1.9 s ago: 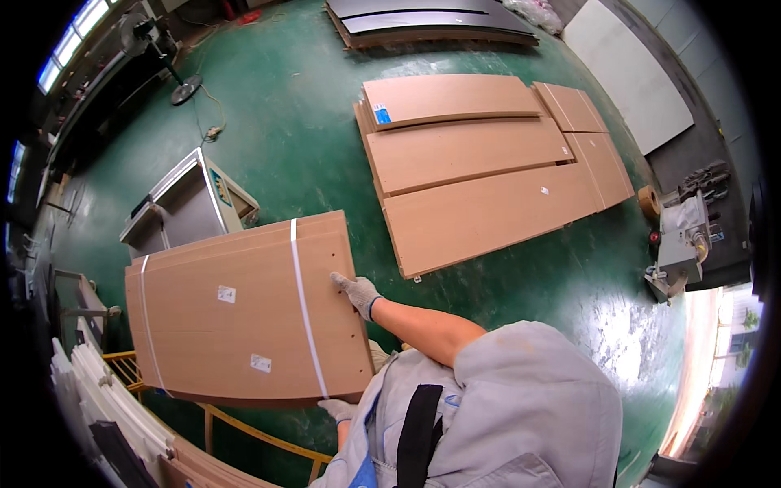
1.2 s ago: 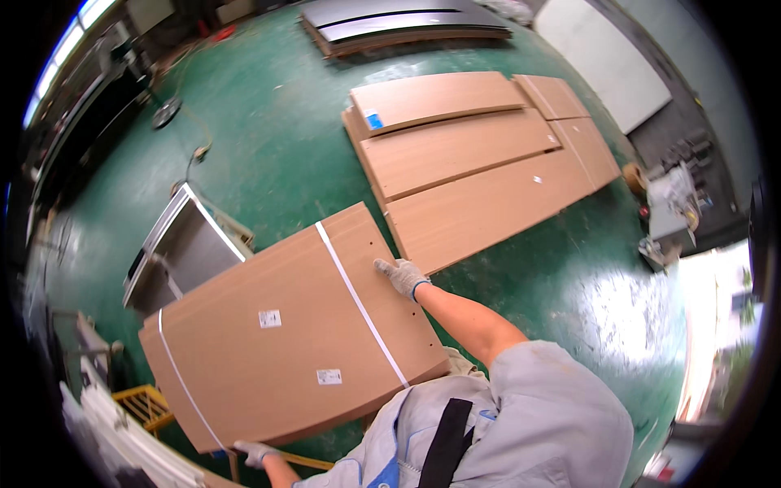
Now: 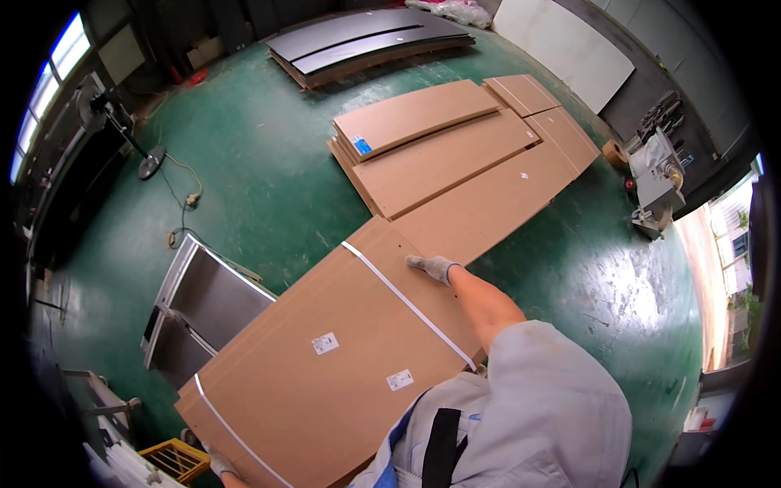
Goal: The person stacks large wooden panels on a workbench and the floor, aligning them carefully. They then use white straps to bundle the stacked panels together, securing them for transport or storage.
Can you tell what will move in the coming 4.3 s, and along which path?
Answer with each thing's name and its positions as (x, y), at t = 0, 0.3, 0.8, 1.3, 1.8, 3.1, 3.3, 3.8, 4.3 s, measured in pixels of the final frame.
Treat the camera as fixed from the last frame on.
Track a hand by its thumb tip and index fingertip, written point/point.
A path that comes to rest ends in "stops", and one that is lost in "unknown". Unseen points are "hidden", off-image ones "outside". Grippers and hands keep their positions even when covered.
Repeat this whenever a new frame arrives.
strapped bundle of wooden panels: (332, 360) (357, 349) (504, 264) (600, 218) (636, 205) (628, 140) (621, 130) (615, 127) (622, 136)
left hand: (200, 440)/(212, 438) (195, 426)/(208, 430) (226, 290)/(228, 278) (444, 139)/(429, 155) (566, 105)/(550, 118) (585, 105)/(575, 118) (588, 114)/(580, 128) (605, 138)/(597, 155) (646, 182)/(636, 198)
right hand: (410, 259)/(419, 268) (461, 252)/(464, 262) (605, 252)/(592, 253) (667, 257)/(657, 259) (674, 271)/(665, 278) (663, 158)/(660, 161) (651, 136)/(648, 137) (628, 108)/(621, 109) (607, 96)/(598, 98)

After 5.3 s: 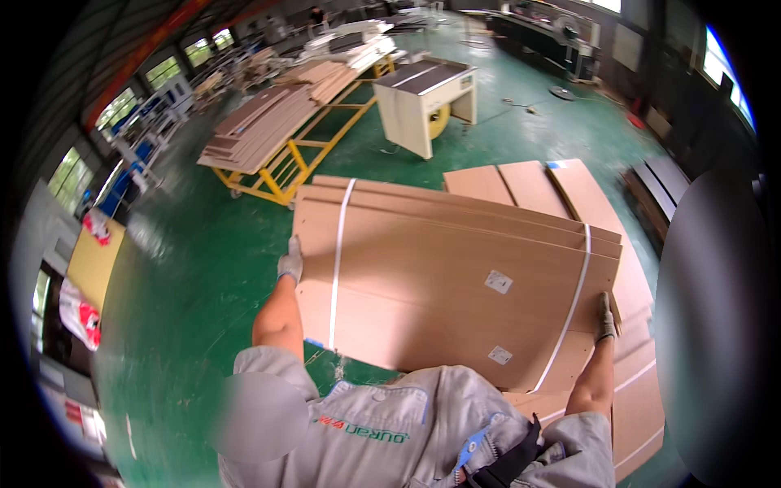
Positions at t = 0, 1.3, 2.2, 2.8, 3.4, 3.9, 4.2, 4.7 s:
strapped bundle of wooden panels: (451, 281) (493, 224) (481, 260) (487, 256) (358, 183) stops
left hand: (298, 240)/(295, 250) (460, 152)/(445, 162) (449, 177)/(444, 186) (452, 178)/(450, 190) (418, 184)/(416, 187) (350, 235)/(345, 246) (311, 255)/(310, 265) (236, 227)/(236, 225)
right hand: (606, 299)/(601, 297) (554, 300)/(547, 316) (493, 304)/(483, 309) (493, 305)/(482, 310) (473, 236)/(476, 251) (457, 239)/(460, 242) (388, 200)/(392, 204) (315, 192)/(320, 194)

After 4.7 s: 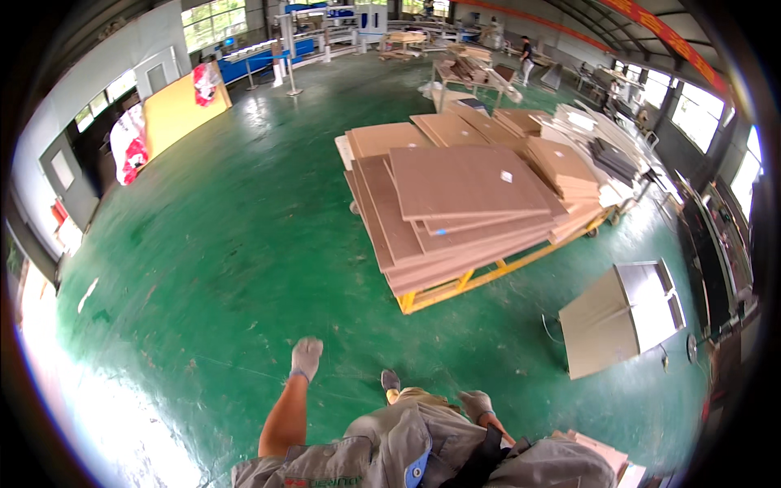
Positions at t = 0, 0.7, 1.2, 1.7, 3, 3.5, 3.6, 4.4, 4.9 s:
left hand: (320, 349)/(323, 344) (279, 342)/(279, 349) (222, 122)/(225, 116) unknown
right hand: (461, 397)/(462, 400) (330, 299)/(338, 305) (333, 226)/(334, 227) (338, 176)/(341, 186) (262, 190)/(270, 204) (262, 233)/(263, 245) (251, 248)/(248, 258) (254, 242)/(250, 251) (247, 261)/(249, 266)

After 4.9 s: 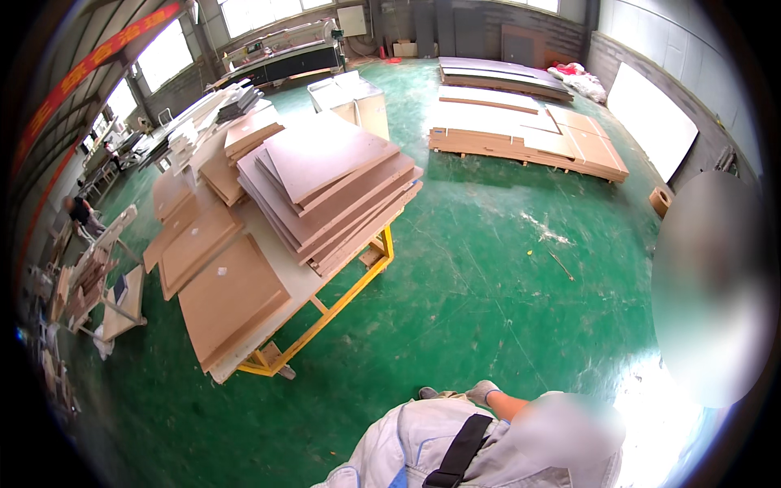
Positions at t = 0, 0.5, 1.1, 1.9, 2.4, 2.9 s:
left hand: (354, 448)/(354, 451) (358, 446)/(361, 446) outside outside (246, 447)/(246, 451) (363, 356)/(361, 359)
right hand: (468, 395)/(468, 394) (468, 371)/(476, 373) (396, 413)/(407, 407) (289, 399)/(295, 390) (443, 456)/(446, 465) (471, 429)/(478, 429)

